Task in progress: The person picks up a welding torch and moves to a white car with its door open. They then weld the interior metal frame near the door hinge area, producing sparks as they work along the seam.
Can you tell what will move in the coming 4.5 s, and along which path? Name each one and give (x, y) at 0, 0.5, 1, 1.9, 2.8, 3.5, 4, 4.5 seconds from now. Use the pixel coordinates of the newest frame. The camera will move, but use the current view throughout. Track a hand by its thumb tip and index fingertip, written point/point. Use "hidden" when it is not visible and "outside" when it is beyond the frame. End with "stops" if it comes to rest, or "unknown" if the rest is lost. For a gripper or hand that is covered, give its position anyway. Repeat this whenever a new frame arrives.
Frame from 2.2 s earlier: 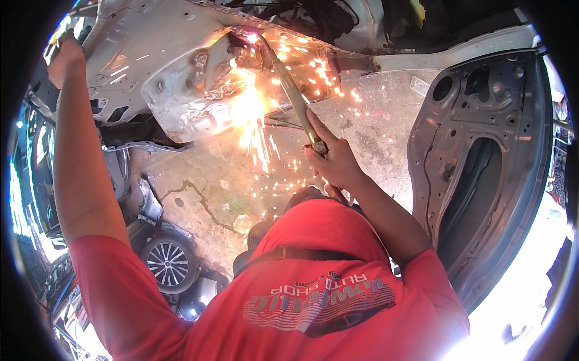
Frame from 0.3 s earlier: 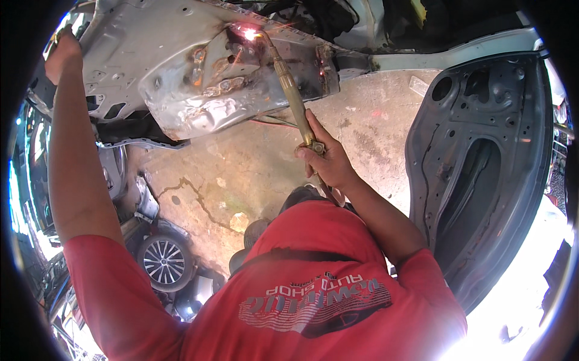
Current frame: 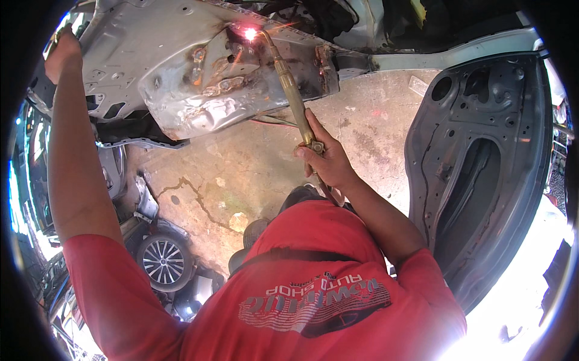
brass gas welding torch with hoses: (294, 99) (295, 100) (294, 99) (298, 106) (234, 182) (132, 208) (136, 189) (104, 168)
right hand: (298, 152)/(308, 112) (301, 152)/(309, 112) (299, 152)/(308, 112) (305, 164)/(315, 124) (257, 257)/(260, 201) (138, 231)/(128, 207) (102, 263)/(109, 258) (72, 233)/(79, 229)

